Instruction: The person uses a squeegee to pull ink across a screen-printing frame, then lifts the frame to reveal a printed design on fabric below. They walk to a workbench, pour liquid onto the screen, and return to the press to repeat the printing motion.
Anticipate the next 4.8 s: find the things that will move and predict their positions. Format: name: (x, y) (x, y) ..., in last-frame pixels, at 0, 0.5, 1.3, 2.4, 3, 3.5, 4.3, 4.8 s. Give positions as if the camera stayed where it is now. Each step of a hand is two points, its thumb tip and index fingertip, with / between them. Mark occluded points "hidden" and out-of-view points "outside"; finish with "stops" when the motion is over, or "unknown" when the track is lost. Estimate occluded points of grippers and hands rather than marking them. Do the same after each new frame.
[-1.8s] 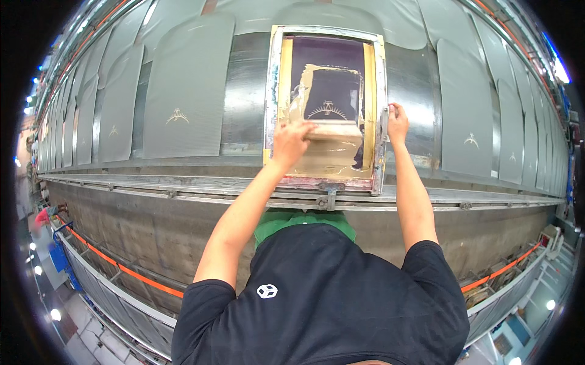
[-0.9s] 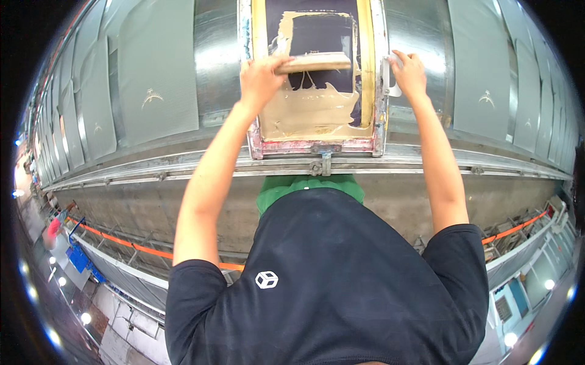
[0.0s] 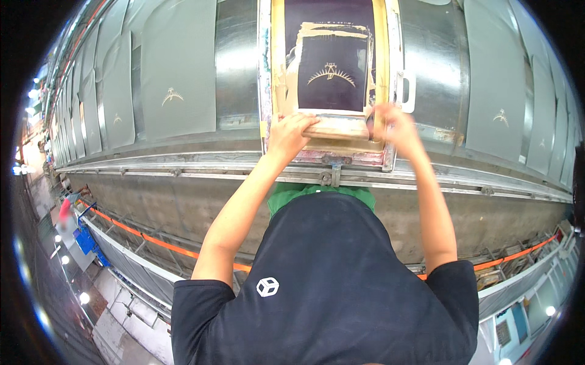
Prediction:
wooden squeegee: (335, 129) (329, 134) (200, 134) (196, 110) (196, 51) (195, 125) (178, 88) (195, 139)
metal screen-printing frame: (331, 71) (317, 79) (183, 88) (190, 87) (190, 87) (190, 87) (199, 80) (192, 85)
left hand: (304, 131)/(316, 120) (300, 147)/(310, 129) (184, 148)/(185, 134) (180, 117)/(187, 106) (180, 58)/(184, 48) (180, 131)/(185, 123) (183, 105)/(176, 95) (186, 156)/(185, 139)
right hand: (369, 127)/(375, 109) (411, 59)/(410, 58) (243, 69)/(247, 66) (217, 116)/(211, 101) (214, 49)/(211, 39) (219, 135)/(209, 120) (243, 56)/(245, 49) (240, 57)/(241, 54)

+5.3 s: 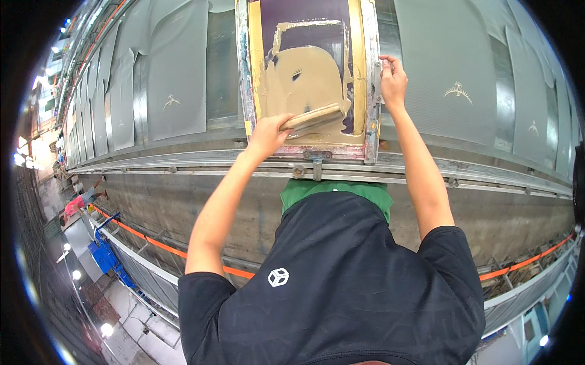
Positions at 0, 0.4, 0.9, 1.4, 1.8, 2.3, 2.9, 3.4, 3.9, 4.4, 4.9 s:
wooden squeegee: (312, 120) (311, 102) (310, 50) (310, 73) (317, 63) (314, 114) (318, 123) (300, 122) (302, 142) (295, 130) (311, 54)
left hand: (291, 132)/(293, 118) (286, 113)/(294, 105) (286, 58)/(294, 45) (286, 81)/(295, 69) (291, 69)/(300, 59) (291, 123)/(297, 108) (296, 135)/(305, 118) (275, 138)/(281, 122) (278, 152)/(288, 136) (270, 143)/(279, 126) (286, 59)/(296, 49)
right hand: (385, 61)/(381, 58) (384, 64)/(382, 61) (338, 53)/(332, 44) (340, 83)/(333, 68) (347, 74)/(339, 60) (385, 73)/(394, 65) (389, 59)/(392, 58) (383, 60)/(385, 58) (311, 90)/(298, 84) (304, 95)/(294, 90) (329, 55)/(330, 41)

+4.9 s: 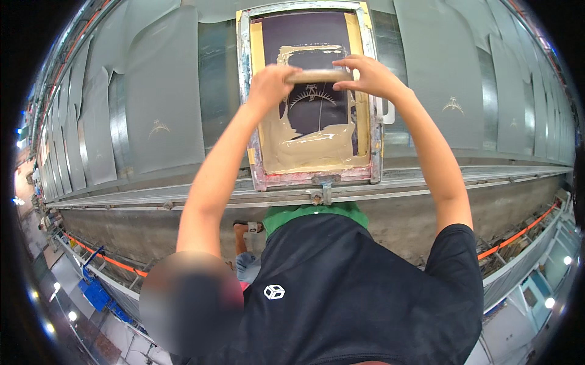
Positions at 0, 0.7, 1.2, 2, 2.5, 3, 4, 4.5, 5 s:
wooden squeegee: (317, 77) (316, 151) (322, 153) (220, 164) (221, 185) (212, 79) (218, 84) (214, 157) (204, 159)
metal screen-printing frame: (311, 94) (311, 94) (311, 92) (219, 101) (219, 107) (209, 107) (209, 107) (209, 107) (209, 98)
left hand: (290, 82)/(299, 71) (291, 155)/(301, 145) (301, 164)/(311, 148) (206, 176)/(208, 160) (205, 193)/(210, 181) (192, 91)/(199, 78) (198, 94)/(206, 82) (194, 166)/(201, 154) (189, 171)/(191, 156)
right hand: (338, 80)/(337, 63) (343, 161)/(338, 144) (386, 78)/(385, 72) (285, 81)/(284, 79) (283, 81)/(285, 78) (232, 79)/(233, 67) (241, 87)/(237, 74) (240, 149)/(251, 125) (267, 66)/(269, 64)

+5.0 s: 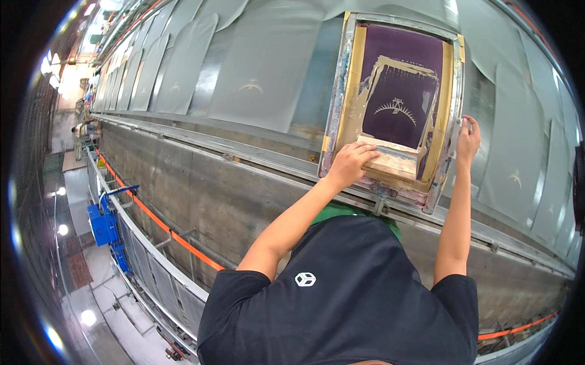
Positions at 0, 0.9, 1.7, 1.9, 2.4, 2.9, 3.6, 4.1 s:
wooden squeegee: (388, 162) (335, 158) (355, 95) (347, 123) (367, 57) (344, 127) (243, 111) (215, 116)
metal screen-printing frame: (395, 109) (354, 88) (353, 83) (353, 83) (353, 83) (353, 83) (255, 71) (236, 73)
left hand: (361, 164)/(375, 152) (309, 160)/(323, 148) (327, 94)/(342, 87) (319, 118)/(335, 110) (342, 58)/(351, 51) (319, 127)/(330, 118) (228, 121)/(234, 107) (201, 128)/(206, 116)
right hand: (463, 119)/(461, 116) (428, 97)/(428, 95) (380, 116)/(378, 96) (372, 145)/(371, 122) (389, 74)/(388, 61) (396, 125)/(403, 109) (313, 59)/(313, 58) (282, 63)/(286, 63)

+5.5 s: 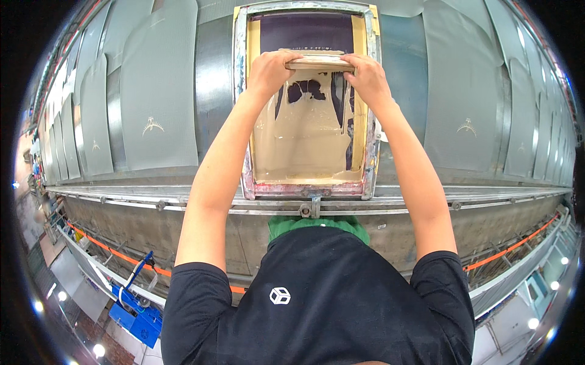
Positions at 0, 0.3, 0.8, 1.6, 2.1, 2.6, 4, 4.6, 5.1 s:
wooden squeegee: (318, 62) (316, 115) (315, 150) (316, 79) (317, 109) (318, 153) (169, 180) (161, 117) (155, 105)
metal screen-printing frame: (309, 99) (309, 99) (307, 101) (308, 100) (308, 100) (310, 97) (171, 114) (164, 114) (164, 114)
left hand: (290, 71)/(301, 58) (290, 122)/(300, 109) (290, 161)/(300, 147) (289, 86)/(301, 76) (290, 114)/(299, 105) (293, 159)/(304, 147) (158, 184)/(159, 175) (147, 125)/(152, 114) (144, 115)/(145, 104)
right hand: (347, 76)/(343, 60) (346, 131)/(342, 112) (387, 100)/(389, 92) (377, 92)/(381, 79) (346, 124)/(341, 108) (388, 96)/(390, 88) (215, 98)/(220, 91) (180, 124)/(173, 109) (173, 109)/(166, 96)

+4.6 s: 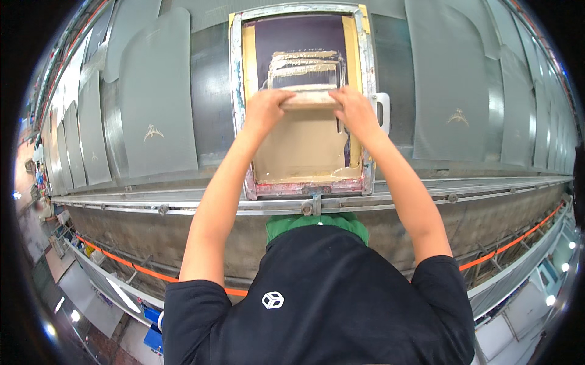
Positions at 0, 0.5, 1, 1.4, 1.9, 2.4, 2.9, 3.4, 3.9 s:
wooden squeegee: (309, 99) (308, 84) (310, 66) (309, 153) (317, 156) (302, 166) (294, 186) (291, 78) (293, 153)
metal screen-printing frame: (305, 98) (305, 98) (305, 98) (305, 98) (308, 99) (285, 96) (289, 97) (282, 95) (282, 95)
left hand: (280, 106)/(291, 94) (281, 93)/(289, 79) (282, 71)/(290, 60) (281, 159)/(291, 148) (293, 168)/(301, 154) (277, 183)/(284, 164) (268, 197)/(279, 181) (257, 90)/(272, 71) (258, 158)/(274, 142)
right hand: (336, 112)/(332, 94) (337, 93)/(332, 77) (335, 73)/(331, 60) (334, 167)/(332, 146) (389, 80)/(386, 77) (379, 81)/(374, 80) (382, 85)/(378, 82) (331, 77)/(334, 61) (326, 164)/(319, 141)

